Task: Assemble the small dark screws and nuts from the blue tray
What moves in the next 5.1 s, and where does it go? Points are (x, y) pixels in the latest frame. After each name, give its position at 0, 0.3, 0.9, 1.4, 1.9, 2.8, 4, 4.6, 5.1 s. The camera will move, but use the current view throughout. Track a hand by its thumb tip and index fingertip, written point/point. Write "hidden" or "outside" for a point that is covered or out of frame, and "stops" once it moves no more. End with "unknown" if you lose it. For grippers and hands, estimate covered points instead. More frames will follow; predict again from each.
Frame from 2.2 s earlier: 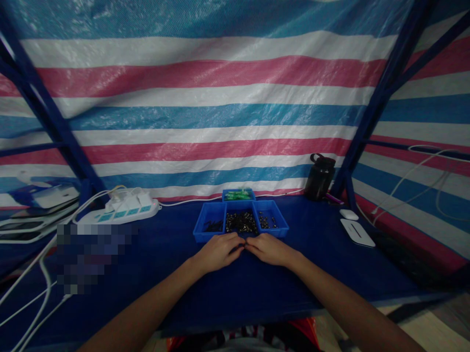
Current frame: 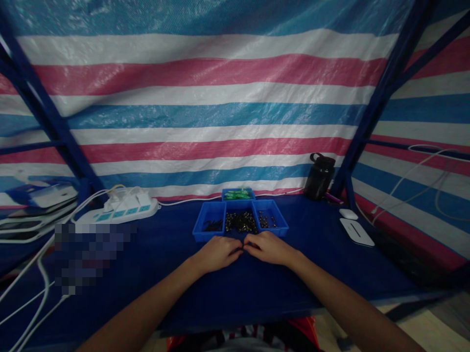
left hand: (241, 253)/(239, 254) (241, 253)/(239, 254) (241, 253)/(239, 254) (240, 251)/(240, 252) (243, 250)/(246, 247) (241, 251)/(239, 254) (239, 243)/(237, 245) (240, 241)/(240, 239) (240, 247)/(238, 250)
right hand: (247, 248)/(246, 249) (248, 248)/(247, 249) (248, 249)/(247, 250) (248, 251)/(248, 252) (246, 247)/(248, 253) (247, 250)/(247, 252) (249, 257)/(243, 250) (251, 238)/(251, 237) (257, 224)/(261, 225)

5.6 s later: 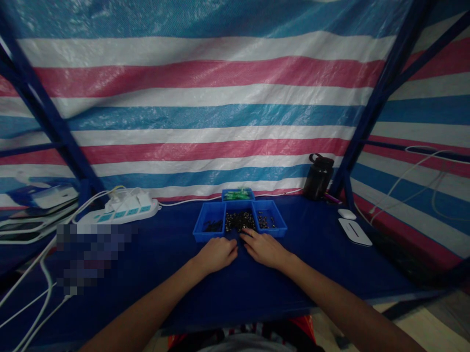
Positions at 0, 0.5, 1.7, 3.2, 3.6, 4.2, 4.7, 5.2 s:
blue plastic tray of small nuts: (269, 218) (269, 218) (272, 219) (272, 218) (277, 217) (283, 216) (272, 219) (269, 218)
left hand: (237, 249)/(232, 252) (238, 250)/(232, 253) (260, 230)/(257, 232) (239, 202)/(240, 204) (212, 214)/(213, 214) (214, 217)/(214, 218) (212, 212)/(213, 214) (211, 210)/(213, 211)
right hand: (247, 246)/(240, 237) (248, 242)/(241, 238) (277, 209)/(280, 211) (277, 211)/(279, 211) (283, 209)/(283, 208) (288, 205)/(287, 205) (277, 209)/(277, 209) (276, 206)/(275, 205)

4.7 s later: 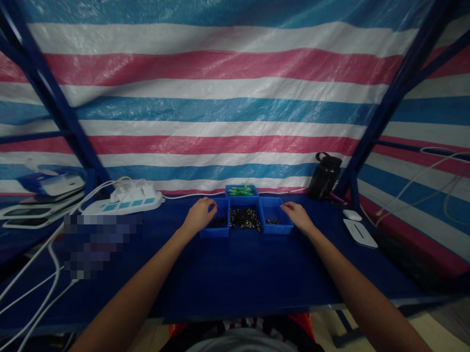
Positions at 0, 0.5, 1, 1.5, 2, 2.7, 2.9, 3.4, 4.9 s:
left hand: (215, 207)/(217, 208) (215, 204)/(217, 205) (240, 250)/(234, 250) (246, 256)/(241, 258) (244, 251)/(239, 253) (243, 245)/(240, 240) (243, 245)/(241, 241) (244, 242)/(241, 243) (244, 243)/(241, 247)
right hand: (281, 206)/(281, 207) (280, 204)/(279, 203) (245, 246)/(241, 233) (248, 238)/(248, 223) (249, 238)/(246, 229) (249, 241)/(249, 241) (251, 244)/(250, 244) (247, 242)/(249, 245) (247, 241)/(248, 247)

